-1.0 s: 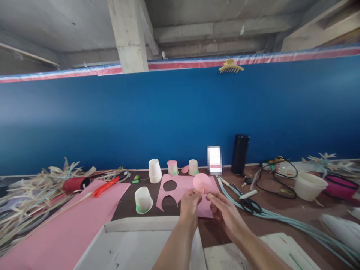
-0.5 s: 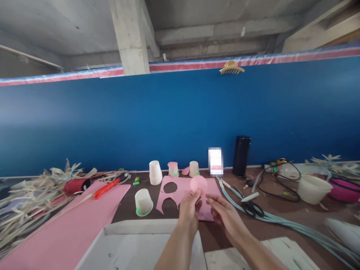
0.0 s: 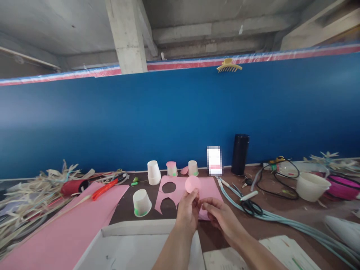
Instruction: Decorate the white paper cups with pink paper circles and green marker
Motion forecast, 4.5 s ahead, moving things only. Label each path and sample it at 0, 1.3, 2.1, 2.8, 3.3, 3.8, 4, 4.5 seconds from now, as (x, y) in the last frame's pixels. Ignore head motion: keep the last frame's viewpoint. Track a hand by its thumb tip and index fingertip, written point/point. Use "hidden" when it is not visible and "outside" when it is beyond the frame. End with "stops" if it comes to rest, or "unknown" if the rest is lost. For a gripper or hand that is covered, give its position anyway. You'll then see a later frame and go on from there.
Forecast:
pink paper circle: (192, 185) (193, 186) (187, 185) stops
black-handled scissors: (246, 203) (245, 202) (212, 197) (201, 205) (198, 207) stops
left hand: (196, 190)/(195, 192) (198, 191)/(195, 193) (193, 188)/(191, 189) (190, 185)/(192, 191) stops
right hand: (203, 203)/(201, 205) (249, 205)/(251, 204) (218, 199)/(215, 198) (198, 208)/(196, 202) (196, 211)/(193, 205) stops

